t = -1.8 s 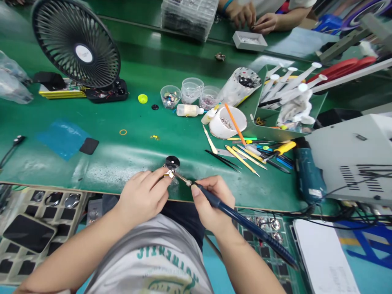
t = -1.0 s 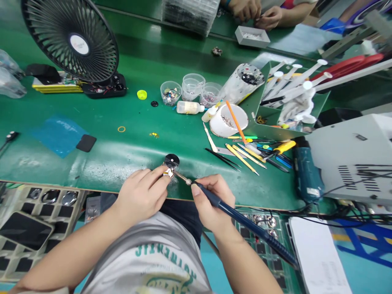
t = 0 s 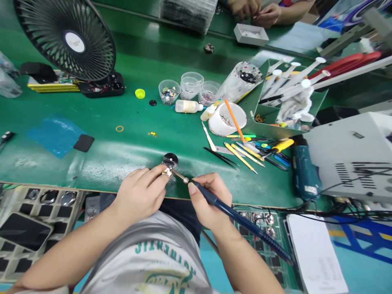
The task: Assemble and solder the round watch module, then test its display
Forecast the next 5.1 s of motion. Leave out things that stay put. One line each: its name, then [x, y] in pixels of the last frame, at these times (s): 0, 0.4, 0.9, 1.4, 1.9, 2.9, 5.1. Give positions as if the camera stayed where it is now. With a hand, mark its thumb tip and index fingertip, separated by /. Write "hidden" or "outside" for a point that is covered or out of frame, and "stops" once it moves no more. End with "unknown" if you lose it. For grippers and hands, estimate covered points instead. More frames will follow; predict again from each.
dark blue soldering iron: [224, 208] [241, 210] [208, 201] [177, 179] [193, 196] [259, 201] [369, 127]
small silver battery with yellow tape: [167, 171] [146, 162] [118, 149] stops
orange stick tool: [235, 121] [235, 121] [235, 121] [235, 121] [235, 121] [235, 121] [314, 108]
left hand: [162, 182]/[169, 176] [152, 183]/[159, 183] [166, 169]/[182, 161] [158, 166]/[168, 162] [148, 171]/[163, 162] [123, 174]/[117, 180] [120, 177]/[116, 180]
right hand: [189, 183]/[193, 185] [209, 187]/[210, 188] [187, 182]/[193, 171] [162, 172]/[170, 162] [174, 180]/[182, 167] [241, 180]/[252, 167] [353, 109]/[360, 102]

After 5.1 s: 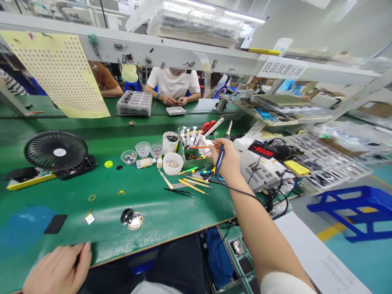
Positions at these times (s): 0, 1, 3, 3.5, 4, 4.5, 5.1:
dark blue soldering iron: [222, 151] [186, 216] hidden hidden [150, 227] [154, 240] [157, 248]
coiled solder wire: hidden hidden [121, 225] [124, 228] [125, 233] [126, 230] [123, 244]
orange stick tool: [203, 147] [195, 146] stops
left hand: [89, 245]/[84, 251] [129, 177]/[128, 171] [106, 236]/[118, 230] [114, 231]/[115, 236] [115, 229]/[118, 234] [117, 227]/[120, 220] [123, 223]/[123, 233]
right hand: [211, 145]/[213, 141] [177, 208]/[173, 206] unknown

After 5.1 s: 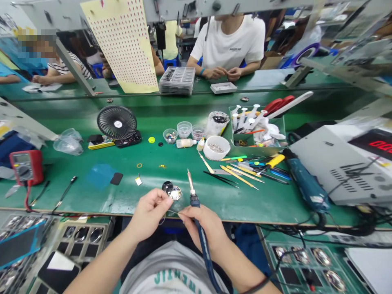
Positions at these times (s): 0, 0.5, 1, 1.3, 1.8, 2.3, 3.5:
dark blue soldering iron: [200, 229] [195, 226] [213, 225] [224, 225] [219, 219] [220, 220] [219, 225]
coiled solder wire: [168, 214] [176, 214] hidden hidden hidden hidden hidden
left hand: [169, 197]/[167, 204] [173, 213]/[173, 216] [168, 195]/[169, 200] stops

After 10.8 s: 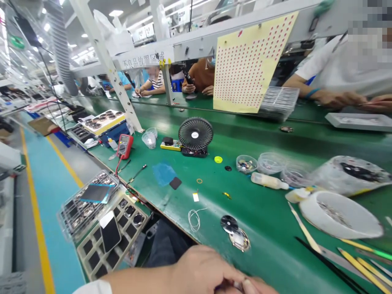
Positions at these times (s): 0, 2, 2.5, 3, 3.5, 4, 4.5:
small silver battery with yellow tape: hidden [226, 252] [233, 252] stops
left hand: outside/[247, 283] [226, 255]/[230, 246] [233, 258]/[235, 248] [234, 257]/[235, 248] stops

